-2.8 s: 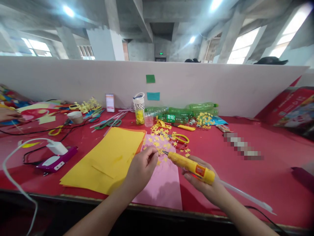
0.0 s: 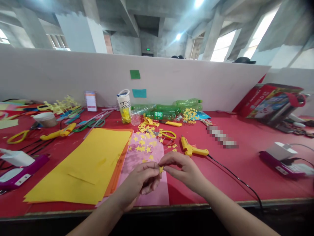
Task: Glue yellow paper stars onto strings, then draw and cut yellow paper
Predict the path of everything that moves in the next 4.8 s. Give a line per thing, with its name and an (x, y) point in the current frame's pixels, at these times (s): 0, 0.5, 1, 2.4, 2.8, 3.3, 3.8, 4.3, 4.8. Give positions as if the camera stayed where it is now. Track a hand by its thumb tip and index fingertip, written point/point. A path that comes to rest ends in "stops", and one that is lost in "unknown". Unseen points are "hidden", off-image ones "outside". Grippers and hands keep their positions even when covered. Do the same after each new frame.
small yellow paper star: (161, 170) (168, 155) (160, 158) (156, 159) (155, 158) (157, 155) stops
left hand: (160, 170)/(159, 177) (152, 160)/(152, 163) (154, 158)/(154, 152) (154, 159)/(159, 158) (154, 159)/(157, 156) (153, 160)/(158, 151) (153, 163)/(162, 154) (152, 163)/(159, 156) (152, 162)/(159, 154)
right hand: (164, 167)/(160, 165) (172, 157)/(172, 160) (164, 159)/(163, 161) (161, 159)/(161, 159) (164, 158)/(160, 156) (158, 159)/(157, 159) stops

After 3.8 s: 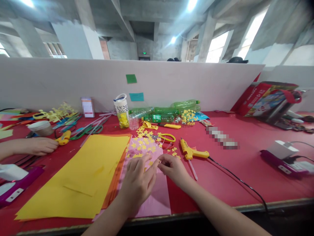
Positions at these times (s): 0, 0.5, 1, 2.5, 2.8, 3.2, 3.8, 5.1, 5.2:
small yellow paper star: (158, 162) (158, 161) (156, 161) (146, 169) (146, 169) (146, 169) (148, 169) (133, 165) (133, 165)
left hand: (152, 170)/(160, 160) (151, 170)/(158, 162) (151, 169)/(158, 161) (129, 156)/(129, 164) (146, 175)/(141, 178) (147, 171)/(144, 170) (148, 170)/(148, 168) (127, 162)/(123, 151) (123, 157)/(118, 152)
right hand: (158, 164)/(156, 166) (157, 164)/(156, 166) (157, 165)/(156, 164) (172, 160)/(168, 159) (160, 168)/(161, 166) (157, 168)/(156, 166) (161, 169)/(158, 163) (183, 149)/(179, 148) (183, 152)/(182, 153)

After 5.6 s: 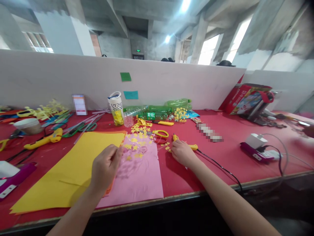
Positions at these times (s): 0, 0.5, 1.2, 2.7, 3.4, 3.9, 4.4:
small yellow paper star: hidden hidden (167, 153) (171, 155) (172, 157) (169, 151) (154, 140)
left hand: (122, 150)/(119, 160) (132, 155)/(131, 164) (168, 154)/(169, 160) (172, 158)/(171, 159) (172, 158)/(173, 160) (168, 152)/(168, 156) (152, 142)/(152, 145)
right hand: (172, 151)/(172, 153) (171, 149)/(171, 150) (170, 157)/(166, 158) (183, 145)/(181, 148) (176, 155)/(175, 157) (188, 147)/(182, 144) (181, 152)/(176, 145)

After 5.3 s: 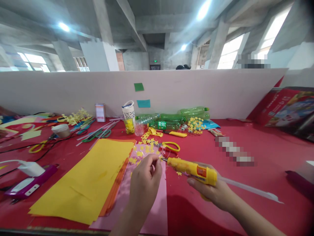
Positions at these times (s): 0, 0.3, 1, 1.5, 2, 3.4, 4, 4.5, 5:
yellow hot glue gun: (193, 170) (194, 170) (192, 159) (190, 155) stops
small yellow paper star: (161, 158) (162, 158) (163, 163) (160, 171) (158, 179) (155, 168) (156, 167) (154, 171) (154, 171)
left hand: (159, 161)/(160, 165) (159, 161)/(160, 165) (162, 166)/(163, 170) (160, 170)/(160, 179) (160, 182)/(159, 185) (151, 174)/(155, 173) (150, 174)/(155, 173) (151, 174)/(156, 174) (152, 174)/(156, 175)
right hand: (188, 179)/(183, 169) (188, 178)/(185, 167) (191, 165)/(193, 166) (194, 154)/(190, 150) (166, 179)/(163, 181) (161, 172)/(161, 174) (163, 172)/(162, 173) (162, 174)/(162, 176) (161, 174)/(162, 175)

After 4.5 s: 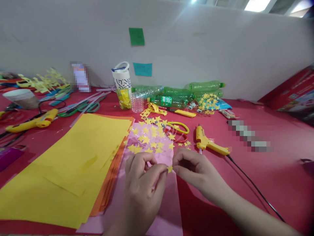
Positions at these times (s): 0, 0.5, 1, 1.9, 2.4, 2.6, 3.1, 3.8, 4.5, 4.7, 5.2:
small yellow paper star: (170, 169) (170, 169) (171, 169) (171, 167) (171, 168) (171, 168) (158, 165) stops
clear-stranded ornament with yellow stars: (151, 138) (151, 138) (151, 138) (151, 138) (151, 138) (151, 138) (152, 138) (149, 143) (147, 142) stops
left hand: (161, 168)/(169, 170) (162, 168)/(169, 171) (163, 168)/(170, 171) (163, 169)/(169, 171) (163, 169)/(169, 172) (163, 169)/(169, 171) (157, 169)/(161, 164) (131, 154)/(130, 139) (133, 167)/(139, 157) (133, 167)/(143, 159) (129, 170)/(137, 160)
right hand: (176, 168)/(177, 172) (175, 167)/(177, 170) (177, 171)/(171, 170) (175, 169)/(170, 166) (173, 166)/(169, 163) (174, 167)/(169, 162) (185, 157)/(181, 156) (177, 172)/(171, 172) (175, 179)/(165, 172) (174, 178)/(166, 172) (176, 176)/(165, 169)

